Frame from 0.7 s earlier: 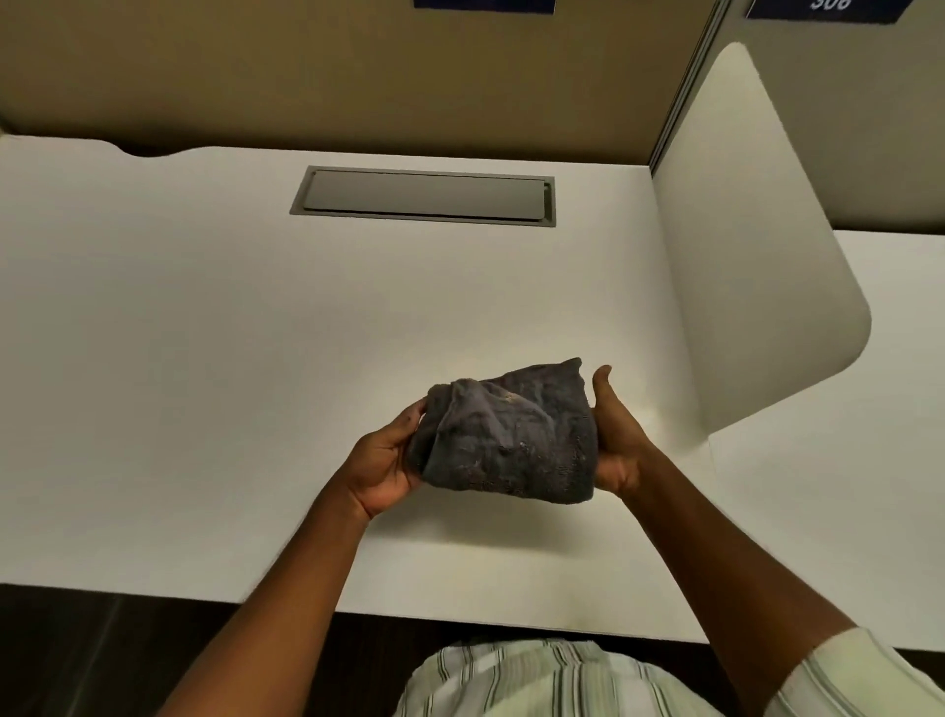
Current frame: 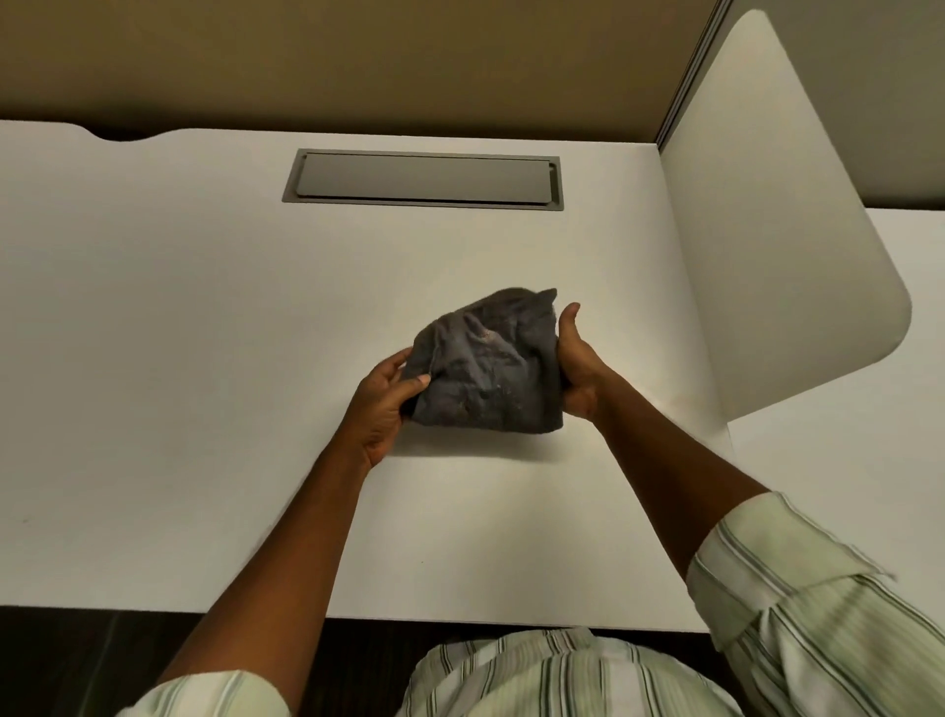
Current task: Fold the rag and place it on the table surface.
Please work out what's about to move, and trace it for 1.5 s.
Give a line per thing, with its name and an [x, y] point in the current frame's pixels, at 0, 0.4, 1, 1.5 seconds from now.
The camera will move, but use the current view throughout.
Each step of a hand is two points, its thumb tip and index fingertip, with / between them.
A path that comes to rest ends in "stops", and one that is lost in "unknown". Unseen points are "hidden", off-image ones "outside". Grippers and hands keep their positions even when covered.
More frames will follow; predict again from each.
dark gray folded rag: [486, 365] [480, 381] [478, 392] [492, 401]
left hand: [426, 381]/[422, 356] [439, 388]/[428, 400] [416, 412]/[412, 426] [428, 412]/[420, 417]
right hand: [570, 303]/[499, 334] [532, 334]/[520, 359] [537, 358]/[539, 369] [587, 407]/[595, 399]

